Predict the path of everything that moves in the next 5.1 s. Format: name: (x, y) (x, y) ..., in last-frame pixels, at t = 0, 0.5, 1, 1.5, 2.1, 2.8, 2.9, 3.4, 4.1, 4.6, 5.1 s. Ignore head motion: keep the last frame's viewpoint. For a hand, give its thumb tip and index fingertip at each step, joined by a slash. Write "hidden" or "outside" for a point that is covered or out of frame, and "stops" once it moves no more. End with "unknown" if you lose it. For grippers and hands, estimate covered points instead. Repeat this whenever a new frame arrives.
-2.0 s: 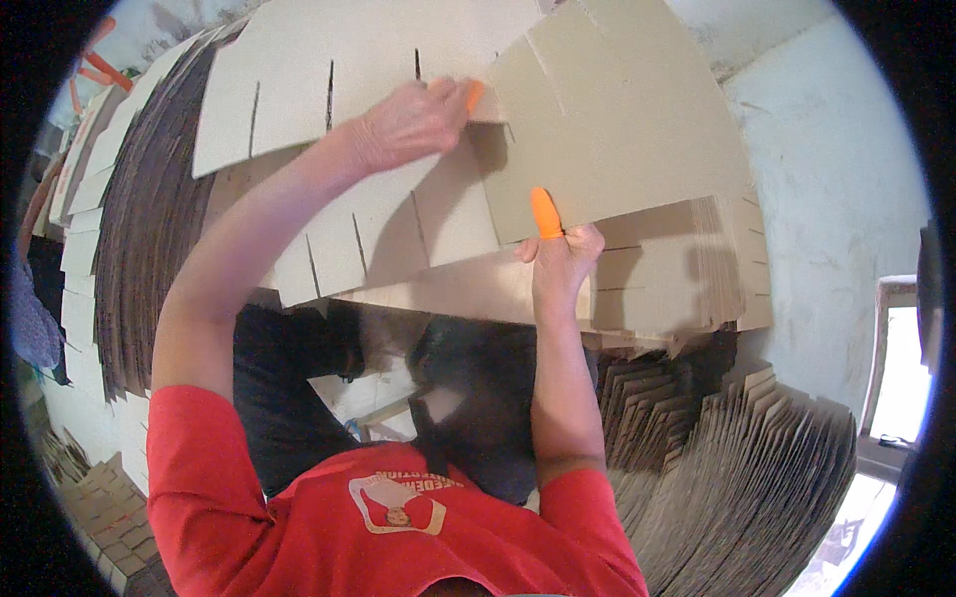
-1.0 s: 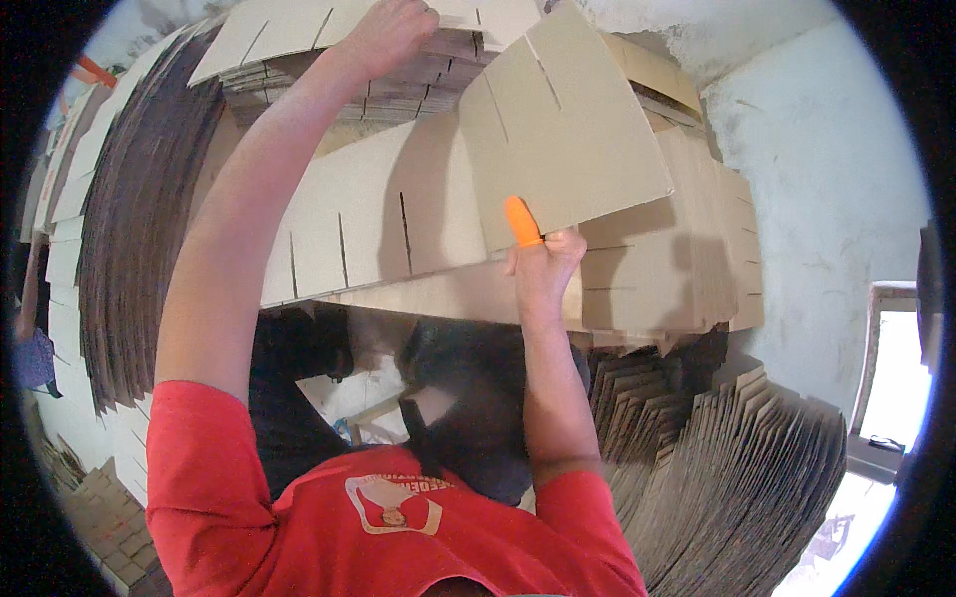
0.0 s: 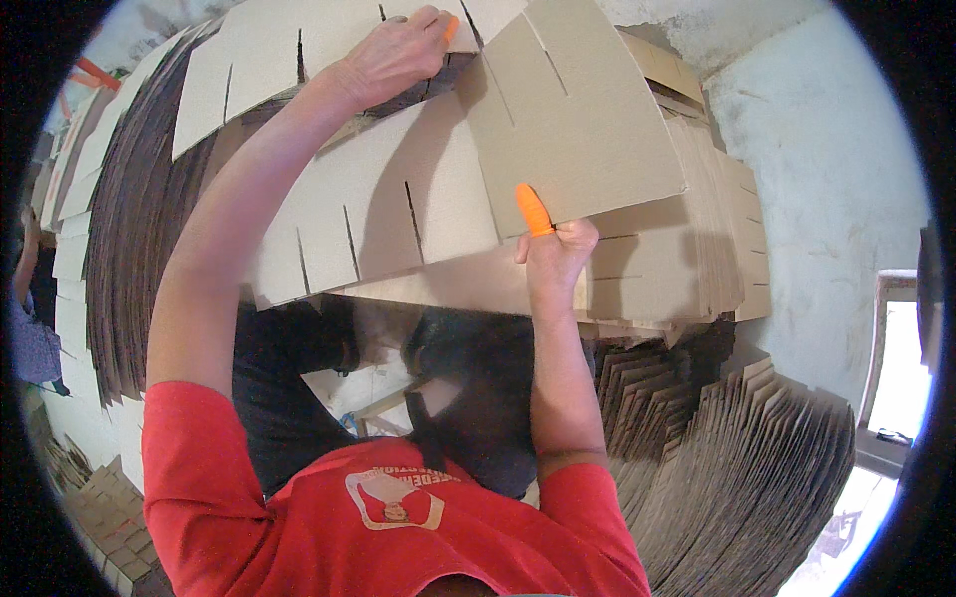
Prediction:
short slotted cardboard sheet: (565, 119) (570, 125) (565, 121) (566, 125) (568, 126) (554, 166) (552, 172) (540, 204) (538, 188) stops
long slotted cardboard strip: hidden hidden hidden hidden hidden (464, 324) (464, 324) (489, 352) (424, 234) (452, 238) (452, 238)
long slotted cardboard strip: (385, 201) (383, 260) hidden hidden hidden (496, 387) (496, 387) (456, 369) (418, 198) (448, 192) (448, 192)
long slotted cardboard strip: (336, 52) (360, 122) (397, 188) (403, 186) (404, 214) (443, 347) (443, 347) (431, 339) (403, 165) (329, 187) (329, 187)
long slotted cardboard strip: hidden (353, 6) (353, 6) (347, 19) (371, 63) (355, 117) (353, 125) (346, 158) (373, 130) (397, 114) (298, 148)
short slotted cardboard sheet: hidden hidden hidden hidden hidden hidden hidden hidden (680, 243) (680, 243) (659, 228)
left hand: (421, 54)/(439, 28) (450, 183)/(453, 163) (436, 24)/outside (411, 25)/(426, 4) (457, 79)/(458, 69) (375, 93)/(396, 34) (338, 161)/(351, 78) (376, 491)/(355, 419) (245, 149)/(239, 108) (242, 147)/(245, 117) (392, 218)/(397, 188)
right hand: (532, 207)/(525, 223) (544, 204)/(551, 211) (547, 202)/(546, 213) (530, 225)/(543, 208) (541, 205)/(566, 190) (449, 80)/(446, 72) (455, 82)/(450, 74) (644, 226)/(635, 179) (607, 262)/(618, 222) (677, 266)/(704, 240) (699, 249)/(708, 259)

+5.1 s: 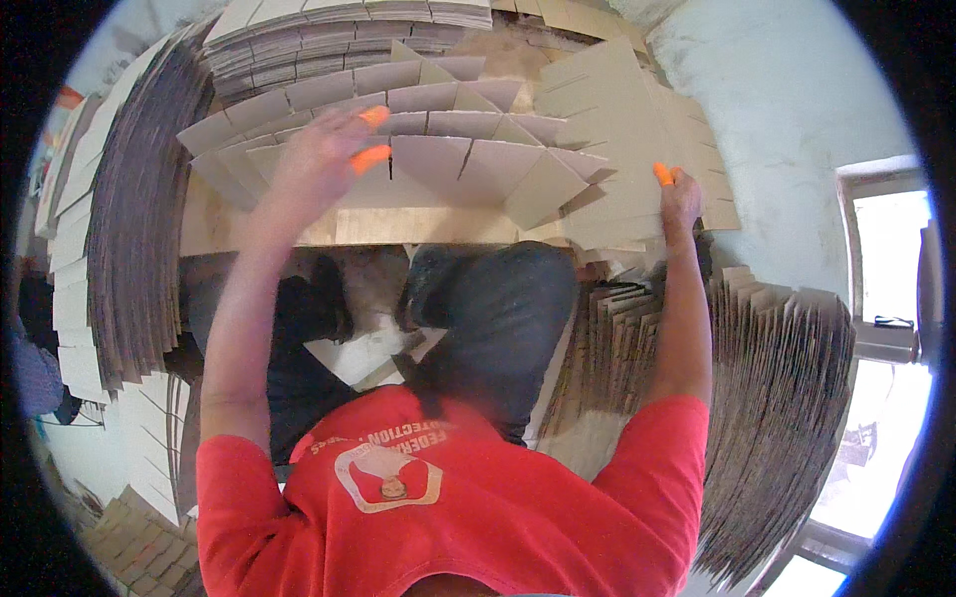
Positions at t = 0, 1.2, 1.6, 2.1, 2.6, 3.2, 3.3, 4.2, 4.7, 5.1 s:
long slotted cardboard strip: (433, 172) (417, 202) (351, 213) (351, 213) (351, 213) (351, 213) (351, 213) (351, 213) (359, 224) (362, 227)
long slotted cardboard strip: (426, 124) (426, 124) (376, 151) (362, 166) (304, 172) stops
long slotted cardboard strip: (344, 87) (344, 87) (344, 87) (344, 87) (292, 98) (310, 97) (308, 99) (275, 104) stops
short slotted cardboard sheet: (609, 134) (483, 98) (489, 90) (452, 115) (450, 103) (429, 118) (420, 127) (442, 142) stops
short slotted cardboard sheet: hidden hidden hidden hidden hidden hidden hidden (630, 153) (497, 76) (394, 97)
left hand: (379, 147)/(382, 122) (408, 193)/(407, 177) (368, 139)/(365, 129) (373, 145)/(371, 140) (335, 72)/(332, 44) (321, 86)/(322, 75) (318, 85)/(320, 75) (242, 185)/(233, 153) (344, 220)/(333, 182) (350, 210)/(349, 196)
right hand: (659, 171)/(670, 180) (599, 105)/(616, 58) (595, 117)/(620, 55) (566, 135)/(578, 66) (561, 130)/(568, 61) (525, 142)/(518, 78) (514, 148)/(499, 90) (674, 175)/(696, 165) (614, 62)/outside (476, 67)/outside

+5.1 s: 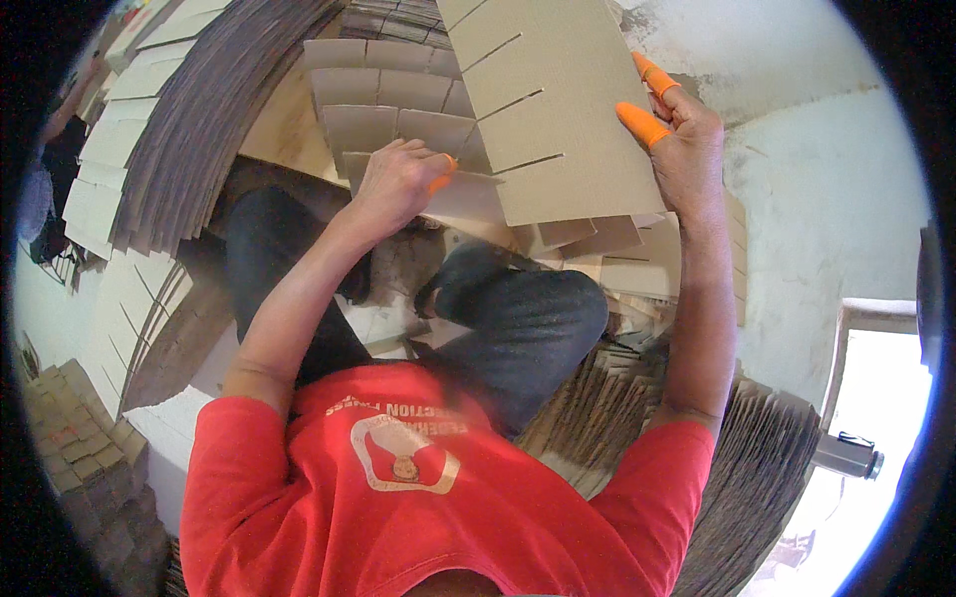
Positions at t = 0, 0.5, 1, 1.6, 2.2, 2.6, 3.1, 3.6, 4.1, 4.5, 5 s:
long slotted cardboard strip: (463, 197) (465, 198) (464, 196) (474, 189) (523, 180) (523, 180) (436, 178) (415, 184) stops
short slotted cardboard sheet: (565, 104) (551, 103) (531, 110) (479, 117) (488, 136) (488, 136) (488, 136) hidden hidden hidden hidden
short slotted cardboard sheet: hidden hidden hidden hidden (669, 223) (674, 209) (606, 98) (495, 75) (473, 74) (470, 74) (440, 93)
left hand: (442, 180)/(448, 166) (443, 174)/(448, 169) (448, 178)/(443, 177) (458, 179)/(465, 151) (484, 179)/(503, 116) (383, 146)/(384, 104) (383, 164)/(385, 130) (390, 157)/(390, 147) (389, 149)/(391, 144) (395, 149)/(394, 145) (403, 151)/(403, 143)
right hand: (619, 112)/(634, 58) (607, 102)/(612, 51) (597, 123)/(603, 70) (525, 138)/(520, 100) (678, 265)/(702, 254) (707, 255)/(718, 258) (702, 133)/(727, 96) (560, 74)/(569, 24) (530, 64)/(531, 12) (536, 69)/(537, 19) (481, 99)/(472, 58)

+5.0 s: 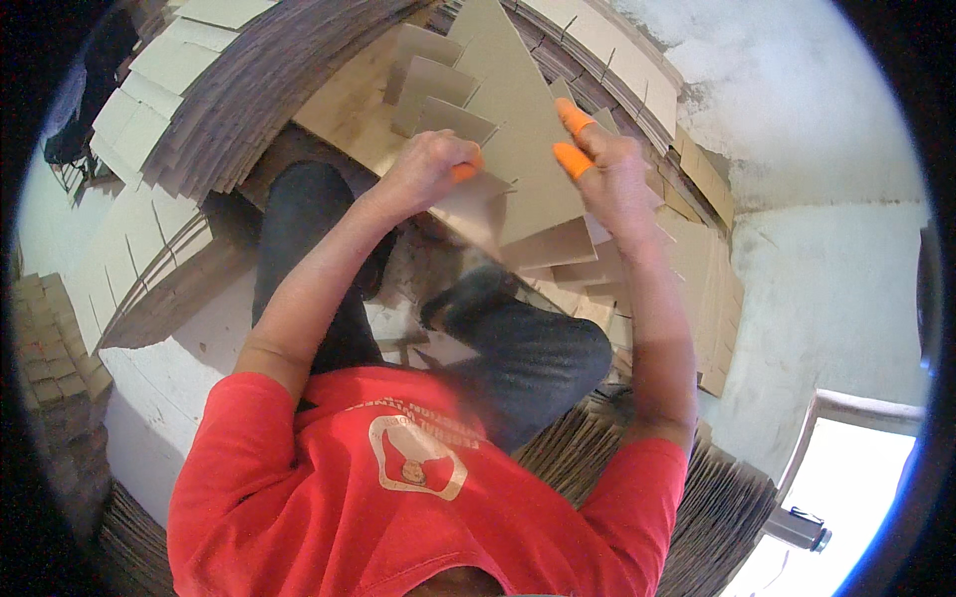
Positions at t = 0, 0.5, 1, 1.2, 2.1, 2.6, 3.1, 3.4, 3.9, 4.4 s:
short slotted cardboard sheet: (520, 127) (499, 149) hidden hidden hidden hidden hidden hidden hidden hidden
cardboard divider grid: hidden hidden (530, 149) (503, 164) (242, 4) outside outside outside outside hidden
short slotted cardboard sheet: hidden hidden hidden (670, 283) (670, 283) (670, 283) (665, 291) (671, 283) (732, 284) (708, 252)
left hand: (469, 171)/(471, 163) (473, 169)/(476, 161) (489, 152)/(537, 110) (488, 135)/(533, 92) outside (290, 6)/outside (419, 140)/(435, 127) (465, 114)/(472, 100) (604, 79)/(629, 56) (595, 74)/(608, 69)
right hand: (564, 149)/(566, 108) (526, 169)/(527, 146) (610, 160)/(630, 146) (548, 203)/(574, 168) (681, 283)/(694, 260) (689, 347)/(701, 339) (687, 320)/(704, 317) (694, 319)/(702, 320) (738, 341)/(741, 341) (687, 309)/(687, 301)

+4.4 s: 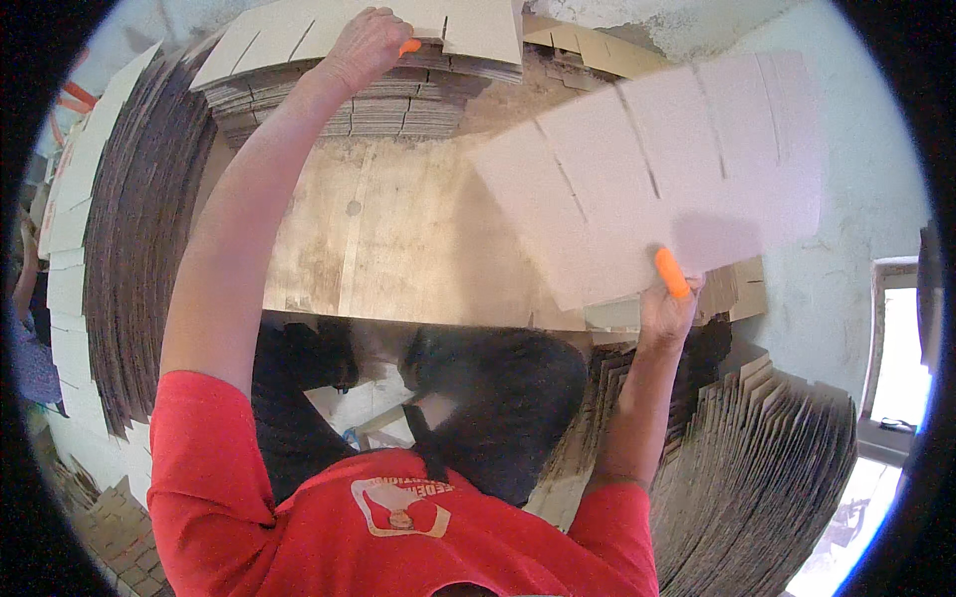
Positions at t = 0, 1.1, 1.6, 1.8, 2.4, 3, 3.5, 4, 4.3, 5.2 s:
short slotted cardboard sheet: (657, 172) (645, 116) (613, 102) (596, 111) (590, 119) (600, 95) (561, 101) (549, 117) (556, 123) (537, 107)
long slotted cardboard strip: (351, 30) (333, 86) (347, 190) (374, 244) (378, 237) (378, 259) hidden hidden hidden hidden
long slotted cardboard strip: hidden hidden (333, 37) (333, 37) (327, 42) (327, 104) (334, 219) (369, 236) (369, 234) hidden
long slotted cardboard strip: hidden hidden hidden hidden hidden hidden (332, 37) (329, 44) (320, 50) (333, 196)
left hand: (394, 49)/(407, 32) (397, 122)/(411, 92) (450, 272)/(459, 244) (438, 140)/(432, 82) (397, 48)/(414, 28) (423, 143)/(437, 115) (465, 259)/(471, 211) (392, 62)/(404, 37) (409, 51)/(425, 25) (455, 250)/(454, 215)
right hand: (666, 258)/(663, 245) (598, 244)/(596, 247) (567, 213)/(558, 203) (524, 218)/(533, 218) (538, 231)/(528, 241) (508, 205)/(521, 203) (523, 214)/(529, 214) (531, 226)/(523, 230) (521, 222)/(524, 237) (526, 191)/(539, 217)

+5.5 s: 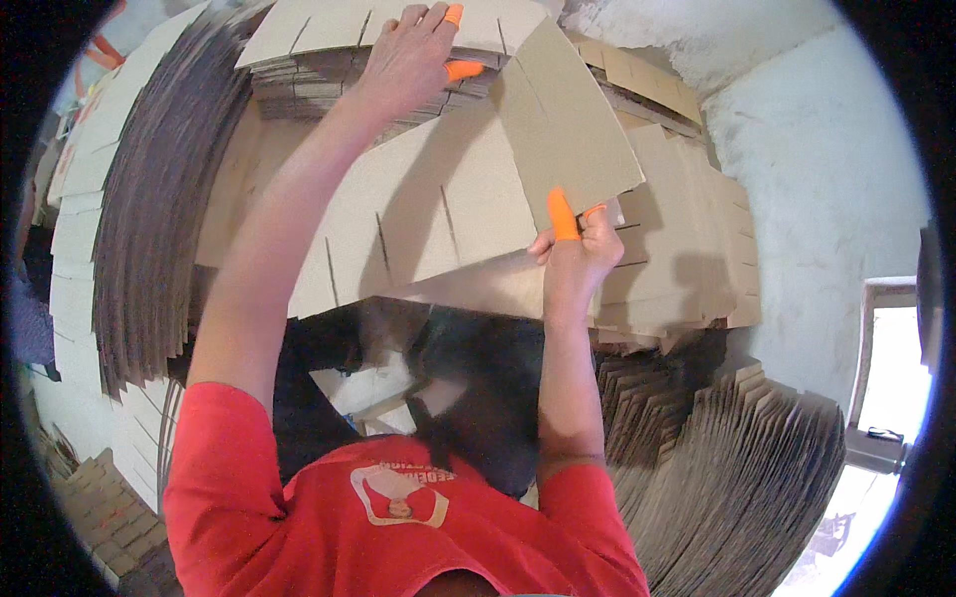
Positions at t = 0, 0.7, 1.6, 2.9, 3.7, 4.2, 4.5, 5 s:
short slotted cardboard sheet: (565, 127) (559, 122) (568, 97) (551, 174) hidden hidden hidden hidden
long slotted cardboard strip: hidden hidden hidden (456, 291) (461, 279) (452, 284) (453, 287) (441, 305)
long slotted cardboard strip: (411, 209) (416, 200) hidden (379, 243) stops
long slotted cardboard strip: (381, 24) (364, 26) (409, 121) (356, 180) stops
short slotted cardboard sheet: hidden hidden (677, 257) (652, 217) (623, 178) (603, 178) (599, 172) (552, 177)
left hand: (457, 56)/(457, 12) (455, 27)/(453, 14) (473, 163)/(509, 136) (252, 279)/(243, 229) (435, 292)/(435, 259) (436, 289)/(441, 276) (434, 287)/(438, 275) (430, 259)/(421, 238)
right hand: (556, 200)/(565, 226) (543, 226)/(559, 230) (554, 193)/(613, 141) (680, 256)/(700, 236) (720, 196)/(740, 146) (688, 196)/(704, 142) (690, 186)/(701, 131) (638, 201)/(646, 142)

